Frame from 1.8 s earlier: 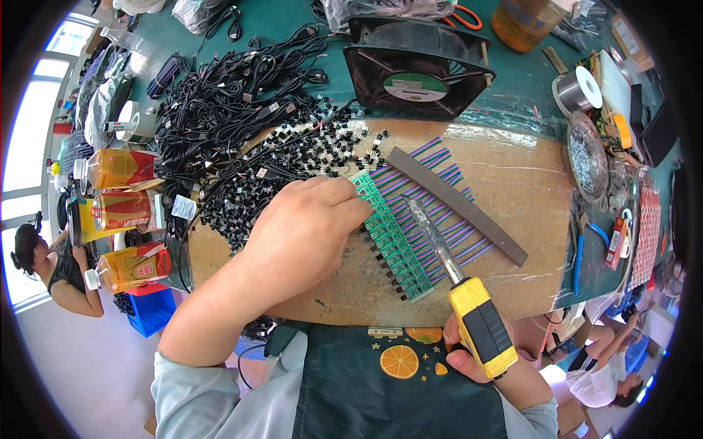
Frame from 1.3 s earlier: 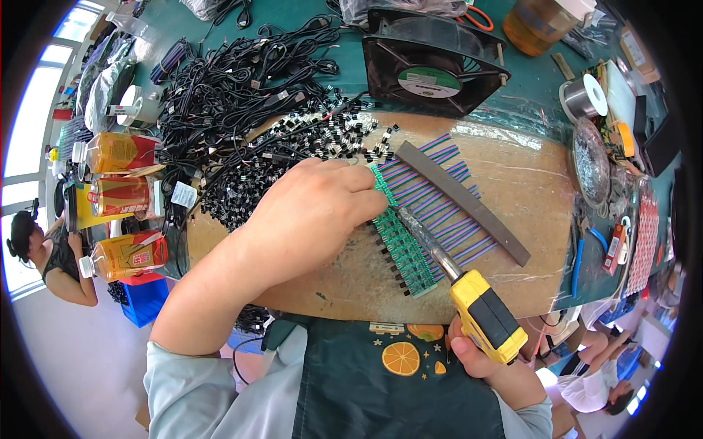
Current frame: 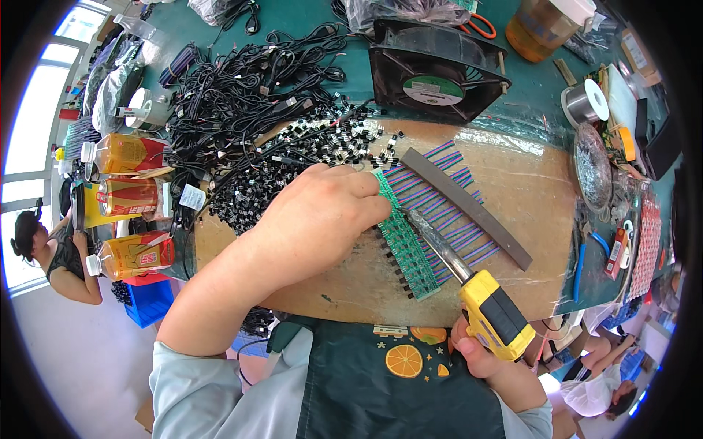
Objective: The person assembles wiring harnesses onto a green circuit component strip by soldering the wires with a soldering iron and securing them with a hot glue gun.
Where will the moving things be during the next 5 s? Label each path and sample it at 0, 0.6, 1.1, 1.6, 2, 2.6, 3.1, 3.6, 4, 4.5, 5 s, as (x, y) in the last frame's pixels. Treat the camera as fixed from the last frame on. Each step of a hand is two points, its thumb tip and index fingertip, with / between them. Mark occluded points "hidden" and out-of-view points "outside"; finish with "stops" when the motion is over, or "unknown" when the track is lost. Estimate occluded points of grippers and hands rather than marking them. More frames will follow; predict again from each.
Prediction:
bundled black USB cable: hidden (261, 101) (234, 91) (323, 197) (360, 224) hidden hidden hidden hidden hidden hidden
left hand: (352, 227)/(375, 212) (258, 115)/(259, 104) (217, 103)/(215, 95) (302, 220)/(311, 206) (344, 272)/(367, 253) (318, 273)/(333, 257) (358, 234)/(377, 218) (359, 227)/(374, 217) (356, 220)/(373, 210) stops
right hand: (447, 341)/(453, 340) (447, 342)/(457, 301) (445, 342)/(453, 304) (449, 345)/(456, 300) (451, 344)/(460, 299) (456, 338)/(457, 339) (448, 341)/(453, 340) (449, 347)/(458, 344) (448, 343)/(454, 336) (445, 344)/(451, 330) (451, 354)/(457, 342)

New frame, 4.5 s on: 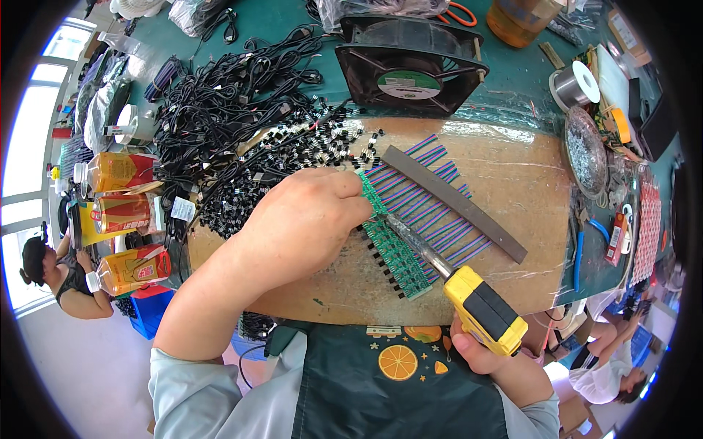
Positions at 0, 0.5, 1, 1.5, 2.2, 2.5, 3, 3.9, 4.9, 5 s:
yellow soldering gun: (469, 293) (484, 299) (479, 306) (472, 303) (475, 301) (487, 295) (485, 291) (481, 296) stops
left hand: (342, 222)/(358, 212) (343, 223)/(358, 212) (350, 228)/(360, 216) (347, 230)/(359, 219) (348, 229)/(359, 220) (354, 230)/(357, 221) (215, 157)/(213, 149) (347, 250)/(359, 234) (359, 232)/(369, 222) (361, 233)/(369, 225)
right hand: (443, 341)/(448, 327) (448, 351)/(455, 339) (444, 352)/(454, 346) (444, 347)/(449, 337) (446, 344)/(453, 344) (454, 340)/(460, 341) (450, 343)/(455, 301) (448, 340)/(454, 337) stops

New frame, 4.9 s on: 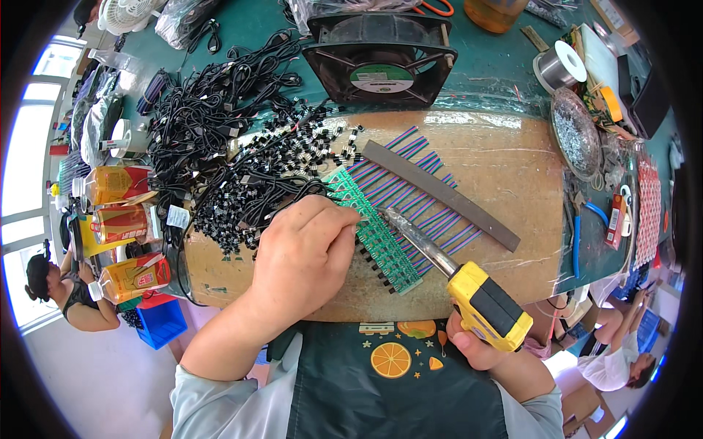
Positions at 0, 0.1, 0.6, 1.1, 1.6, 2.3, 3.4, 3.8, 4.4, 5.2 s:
yellow soldering gun: (473, 290) (474, 289) (474, 290) (473, 292) (471, 291) (465, 295) (474, 301) (472, 299) (494, 300) (493, 287)
right hand: (442, 337)/(449, 334) (443, 336)/(449, 333) (444, 337)/(451, 334) (443, 339)/(450, 336) (443, 337)/(450, 334) (443, 341)/(446, 313) (446, 344)/(453, 343) (447, 342)/(453, 341) (449, 349)/(460, 339) (459, 333)/(469, 336)

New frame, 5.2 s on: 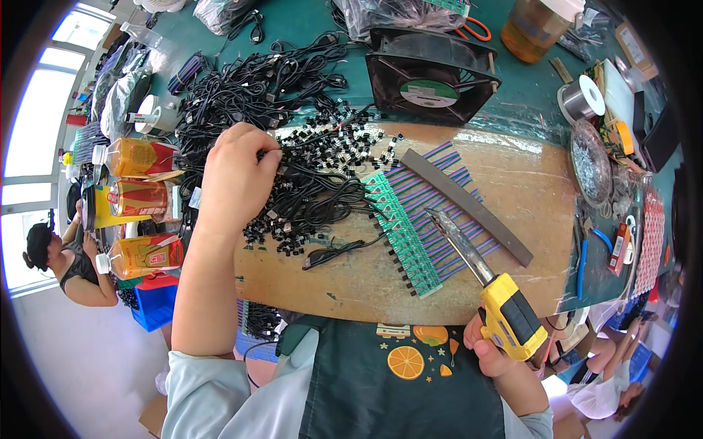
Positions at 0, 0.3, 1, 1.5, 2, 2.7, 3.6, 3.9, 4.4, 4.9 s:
yellow soldering gun: (503, 300) (503, 302) (475, 292) (456, 312) (469, 293) (471, 293) (471, 284) (486, 295) (484, 313) (485, 312)
bundled black USB cable: (265, 155) (218, 146) (424, 331) (425, 332) (411, 322) (411, 323) (388, 329) hidden hidden hidden
left hand: (271, 150)/(266, 143) (240, 140)/(239, 133) (414, 331)/(431, 323) (415, 336)/(425, 328) (408, 320)/(412, 316) (410, 328)/(415, 321) (414, 316)/(419, 313) (373, 258)/(381, 254) (377, 244)/(386, 235) (375, 242)/(388, 235)
right hand: (469, 340)/(476, 345) (465, 343)/(471, 341) (428, 343)/(437, 307) (429, 355)/(439, 310) (434, 339)/(444, 295) (430, 352)/(440, 299) (431, 335)/(440, 301) (440, 344)/(447, 334) (453, 355)/(459, 348) (458, 352)/(461, 332)

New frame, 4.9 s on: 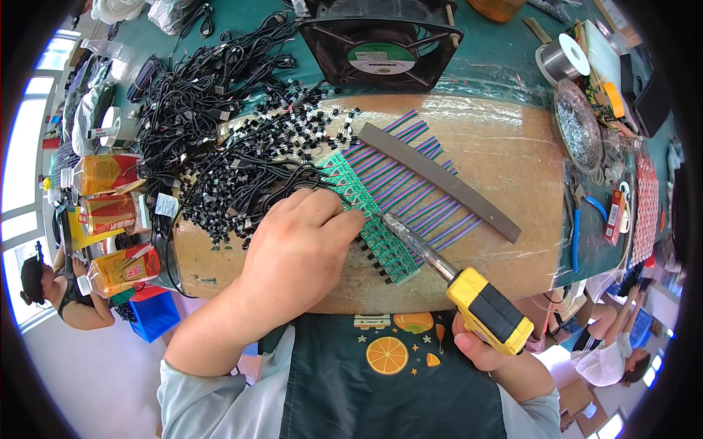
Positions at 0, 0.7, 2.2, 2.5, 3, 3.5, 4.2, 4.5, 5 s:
yellow soldering gun: (473, 294) (472, 296) (475, 303) (489, 303) (500, 287) stops
bundled black USB cable: hidden hidden hidden hidden hidden (197, 143) (285, 246) (310, 248) (365, 283)
left hand: (341, 229)/(354, 220) (344, 230)/(355, 220) (348, 233)/(355, 223) (349, 235)/(356, 224) (330, 218)/(333, 204) (194, 141)/(188, 134) (265, 272)/(244, 247) (292, 277)/(282, 253) (344, 263)/(359, 250)
right hand: (447, 339)/(449, 317) (446, 336)/(448, 322) (451, 339)/(451, 324) (454, 343)/(459, 340) (469, 326)/(477, 327) (465, 323)/(469, 324) (465, 325)/(467, 323) (463, 325)/(466, 319) (459, 326)/(464, 318)

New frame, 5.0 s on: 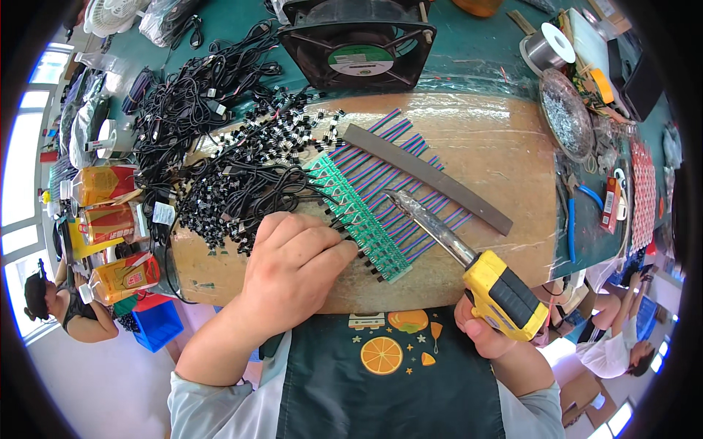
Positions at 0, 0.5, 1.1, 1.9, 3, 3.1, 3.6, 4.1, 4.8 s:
yellow soldering gun: (491, 279) (443, 266) (456, 267) (472, 300) (478, 303) (480, 302) (479, 304) (474, 305) (486, 308)
bundled black USB cable: (356, 282) (408, 310) hidden hidden hidden hidden hidden hidden hidden
left hand: (336, 262)/(350, 249) (377, 322)/(397, 308) (351, 277)/(364, 268) (341, 238)/(353, 228) (339, 239)/(353, 230) (339, 240)/(354, 230) (348, 237)/(353, 229) stops
right hand: (456, 323)/(461, 314) (413, 323)/(416, 279) (417, 322)/(421, 301) (449, 341)/(446, 314) (452, 342)/(449, 324) (452, 339)/(451, 323) (453, 343)/(451, 322) (452, 341)/(450, 318) (457, 345)/(458, 332)

